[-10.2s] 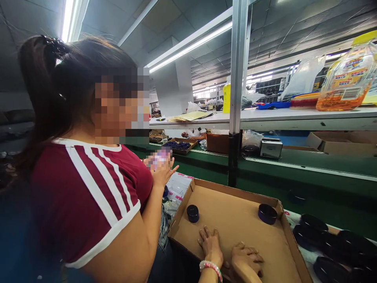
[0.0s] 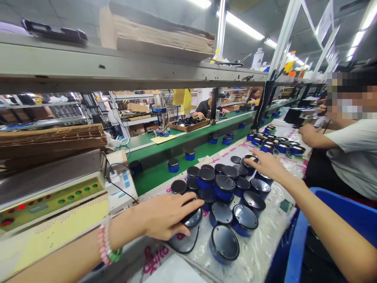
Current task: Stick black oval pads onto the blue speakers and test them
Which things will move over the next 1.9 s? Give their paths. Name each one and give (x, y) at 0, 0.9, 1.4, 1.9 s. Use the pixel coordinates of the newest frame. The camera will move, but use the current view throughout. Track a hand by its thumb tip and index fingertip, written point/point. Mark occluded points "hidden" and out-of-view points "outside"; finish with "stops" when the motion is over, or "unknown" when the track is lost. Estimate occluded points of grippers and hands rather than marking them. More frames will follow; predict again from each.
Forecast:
blue round speaker: (191, 215) (207, 228) hidden hidden
left hand: (190, 234)/(203, 203) (211, 256)/(219, 220) (146, 161)/(144, 156) (168, 172)/(168, 163)

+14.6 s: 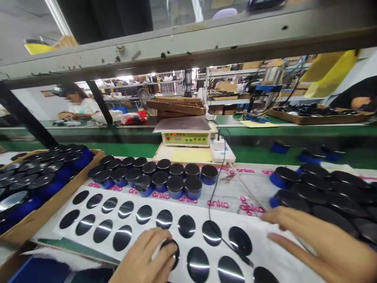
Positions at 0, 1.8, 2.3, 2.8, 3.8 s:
blue round speaker: (169, 253) (200, 238) (192, 232) (193, 233) (209, 183)
black oval pad: (265, 276) (234, 233) (193, 224) (191, 222) (209, 178)
left hand: (165, 246)/(171, 239) (197, 253)/(203, 216) (201, 251)/(194, 212) (201, 250)/(193, 212) (200, 193)/(193, 172)
right hand: (258, 237)/(244, 227) (246, 227)/(247, 238) (205, 218)/(209, 232) (202, 216)/(206, 229) (212, 174)/(214, 170)

